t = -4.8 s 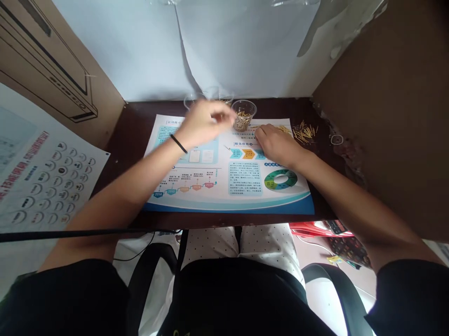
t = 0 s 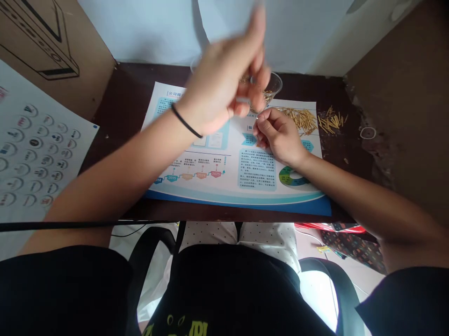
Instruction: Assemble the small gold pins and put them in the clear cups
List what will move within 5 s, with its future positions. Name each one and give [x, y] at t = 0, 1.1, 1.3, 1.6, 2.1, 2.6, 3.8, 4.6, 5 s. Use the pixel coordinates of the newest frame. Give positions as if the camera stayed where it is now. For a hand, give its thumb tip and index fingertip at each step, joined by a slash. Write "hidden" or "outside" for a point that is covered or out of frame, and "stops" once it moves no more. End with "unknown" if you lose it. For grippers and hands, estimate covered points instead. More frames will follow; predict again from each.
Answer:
left hand: [260, 48]/[258, 91] [259, 111]/[253, 128] [256, 109]/[250, 128] [259, 112]/[249, 128] [263, 112]/[249, 130] [258, 113]/[248, 132] [250, 110]/[245, 128] [257, 107]/[248, 125] [256, 118]/[248, 129]
right hand: [256, 116]/[258, 125] [262, 111]/[260, 135] [262, 112]/[260, 135] [260, 114]/[259, 135] [259, 116]/[260, 136] [259, 115]/[263, 137] [259, 110]/[255, 126] [254, 119]/[257, 131] [252, 125]/[255, 137]

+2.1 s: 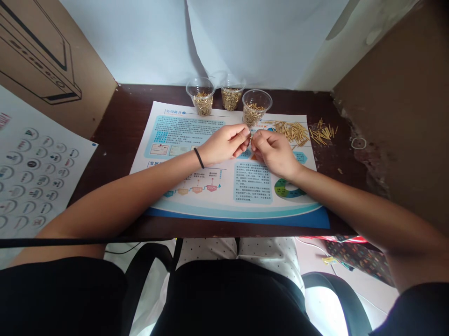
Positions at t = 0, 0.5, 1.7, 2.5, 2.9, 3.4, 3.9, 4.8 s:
left hand: [256, 129]/[244, 145] [252, 130]/[243, 147] [244, 127]/[240, 144] [250, 124]/[243, 141] [250, 134]/[243, 144] [246, 129]/[243, 143] [254, 135]/[248, 146] [250, 128]/[243, 142]
right hand: [252, 133]/[255, 151] [251, 133]/[258, 152] [252, 128]/[249, 142] [248, 136]/[252, 147] [246, 141]/[250, 152] [252, 130]/[255, 139] [257, 127]/[258, 142] [256, 127]/[257, 141]

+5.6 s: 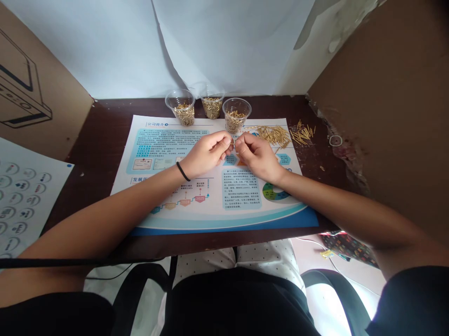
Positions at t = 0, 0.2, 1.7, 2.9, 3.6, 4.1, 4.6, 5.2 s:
left hand: [235, 137]/[228, 151] [235, 138]/[227, 152] [232, 140]/[227, 155] [228, 144]/[225, 156] [229, 143]/[227, 155] [229, 143]/[228, 156] [227, 139]/[226, 152] [225, 133]/[223, 151]
right hand: [235, 140]/[239, 154] [234, 141]/[239, 155] [234, 142]/[243, 158] [230, 138]/[237, 155] [230, 110]/[242, 111] [224, 116]/[235, 115] unknown

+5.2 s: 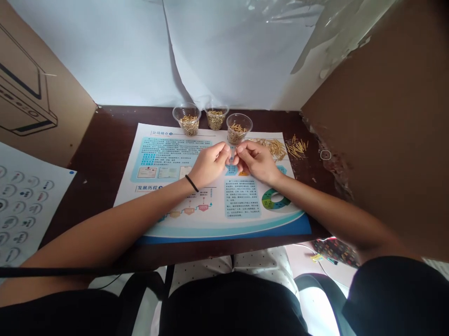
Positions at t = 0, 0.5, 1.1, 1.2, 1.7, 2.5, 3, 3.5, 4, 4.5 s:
small gold pin: [234, 148] [235, 152] [235, 154] [235, 154] [234, 157] [232, 159] [233, 157] [235, 154] hidden hidden
left hand: [230, 147]/[227, 163] [232, 150]/[229, 163] [232, 150]/[230, 163] [232, 151]/[230, 164] [230, 154]/[229, 165] [229, 156]/[229, 168] [232, 153]/[229, 167] [231, 145]/[232, 154] [230, 145]/[226, 164] [232, 146]/[229, 165]
right hand: [236, 149]/[237, 157] [239, 151]/[240, 166] [236, 154]/[241, 168] [236, 155]/[241, 168] [233, 159]/[244, 170] [233, 158]/[243, 170] [234, 156]/[240, 170] [236, 153]/[234, 159] [238, 154]/[239, 165] [240, 154]/[240, 170]

